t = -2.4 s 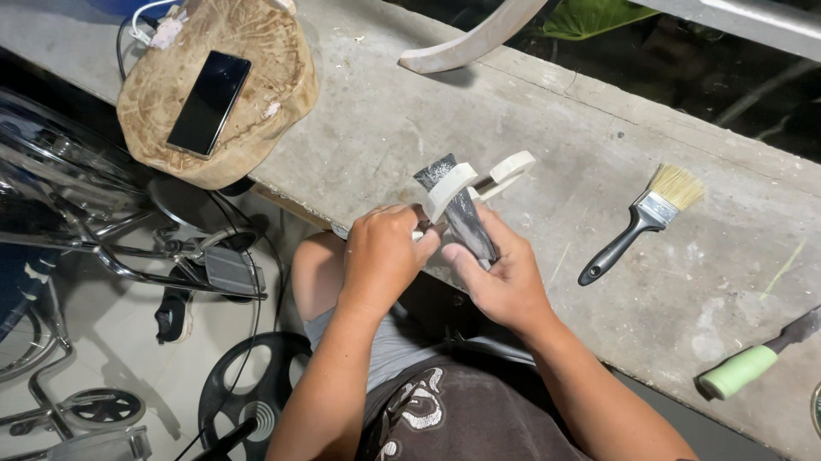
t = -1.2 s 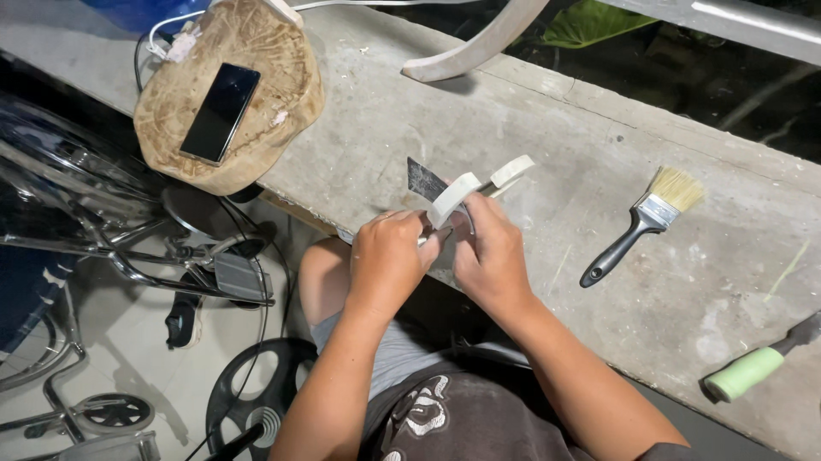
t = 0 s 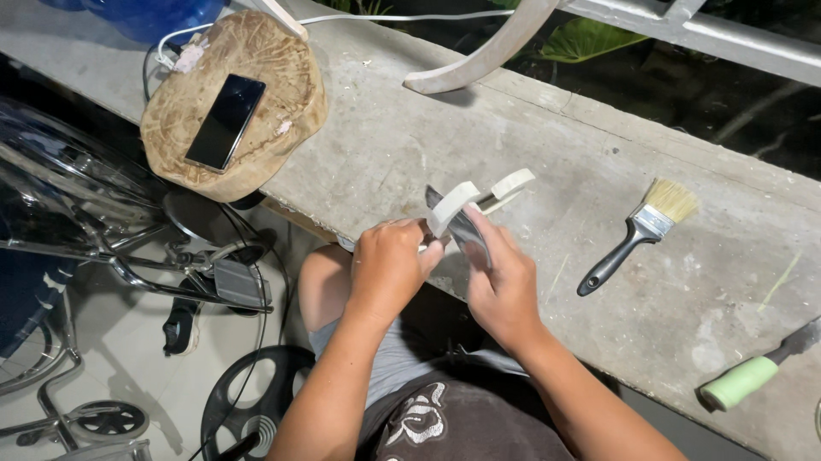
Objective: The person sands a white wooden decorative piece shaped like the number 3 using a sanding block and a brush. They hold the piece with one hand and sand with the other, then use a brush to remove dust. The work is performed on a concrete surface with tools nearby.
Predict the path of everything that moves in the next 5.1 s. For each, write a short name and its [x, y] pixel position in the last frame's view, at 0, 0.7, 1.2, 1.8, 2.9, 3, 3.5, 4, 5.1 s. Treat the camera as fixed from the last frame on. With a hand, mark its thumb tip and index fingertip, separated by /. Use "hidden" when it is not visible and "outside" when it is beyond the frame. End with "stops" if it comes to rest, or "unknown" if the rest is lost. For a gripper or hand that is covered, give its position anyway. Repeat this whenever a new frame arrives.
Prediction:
dark folded sandpaper: [458, 227] [454, 227] [456, 223] [462, 233] [446, 207] [452, 217] [447, 210] [451, 222] [460, 236]
right hand: [472, 249]/[465, 210] [461, 249]/[454, 231] [464, 250]/[455, 226] [463, 270]/[453, 297] [455, 247]/[457, 284] [457, 256]/[463, 293] [457, 243]/[459, 272] [472, 266]/[459, 283] [477, 275]/[463, 298]

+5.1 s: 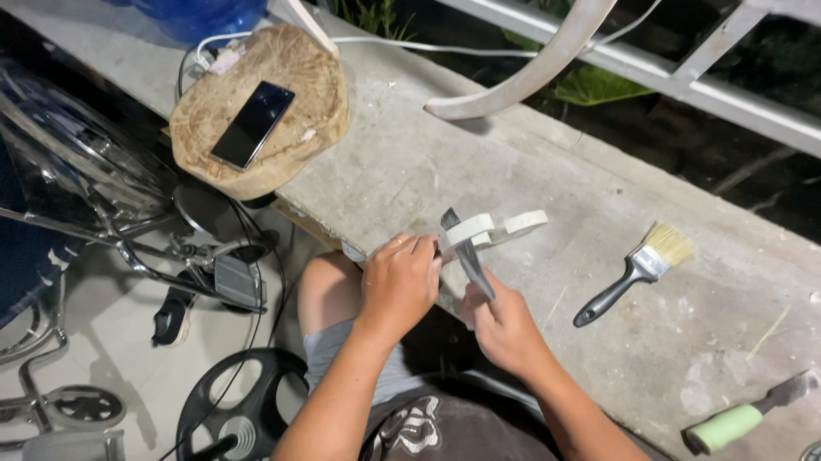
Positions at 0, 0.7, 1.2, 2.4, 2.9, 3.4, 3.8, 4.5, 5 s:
dark folded sandpaper: [467, 254] [466, 251] [453, 222] [463, 242] [455, 225] [460, 241] [458, 222] [459, 219] [464, 227]
right hand: [479, 293]/[464, 314] [481, 289]/[466, 307] [468, 268]/[451, 279] [475, 287]/[449, 271] [462, 271]/[446, 279] [462, 291]/[452, 245] [461, 269]/[450, 261] [458, 267]/[448, 272] [452, 264]/[456, 286]

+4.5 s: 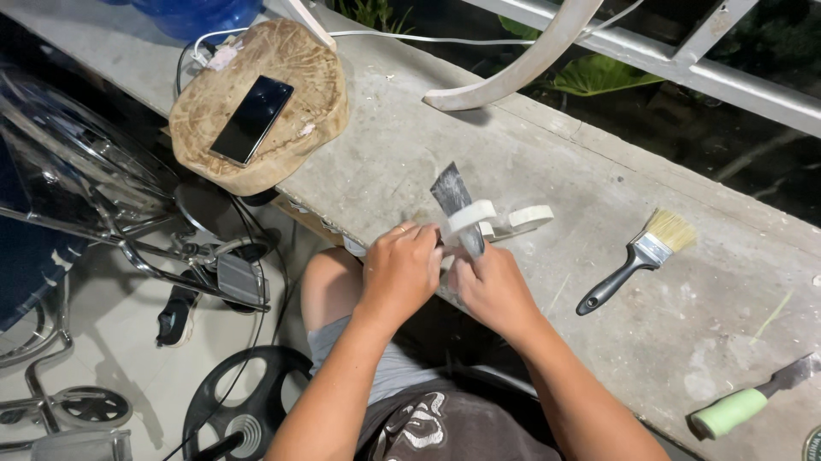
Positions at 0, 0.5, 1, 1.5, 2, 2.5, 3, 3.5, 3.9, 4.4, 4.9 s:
dark folded sandpaper: [459, 210] [465, 218] [472, 220] [473, 223] [475, 244] [468, 213] [468, 252] [484, 204] [485, 215] [496, 200] [482, 244]
left hand: [438, 253]/[435, 234] [441, 256]/[437, 234] [442, 255]/[440, 224] [447, 250]/[442, 233] [447, 247]/[442, 227] [448, 245]/[442, 227] [452, 243]/[441, 238] [463, 256]/[451, 248] stops
right hand: [460, 258]/[450, 264] [454, 255]/[458, 277] [467, 244]/[461, 264] [471, 236]/[463, 244] [471, 269]/[458, 238] [466, 240]/[454, 238] [466, 274]/[466, 218] [487, 248]/[482, 186] [491, 253]/[475, 209] [498, 242]/[502, 171] [485, 270]/[479, 209]

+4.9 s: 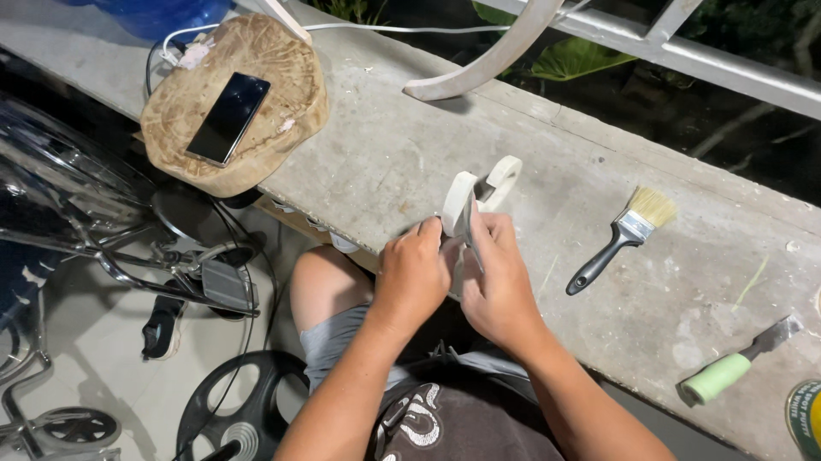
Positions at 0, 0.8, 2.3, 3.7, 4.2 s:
dark folded sandpaper: [468, 230] [468, 195] [468, 214] [482, 219] [487, 222]
left hand: [455, 242]/[439, 241] [441, 231]/[438, 221] [442, 237]/[441, 218] stops
right hand: [472, 257]/[463, 195] [471, 225]/[461, 208] [474, 245]/[459, 227] [477, 245]/[465, 229] [486, 249]/[477, 236]

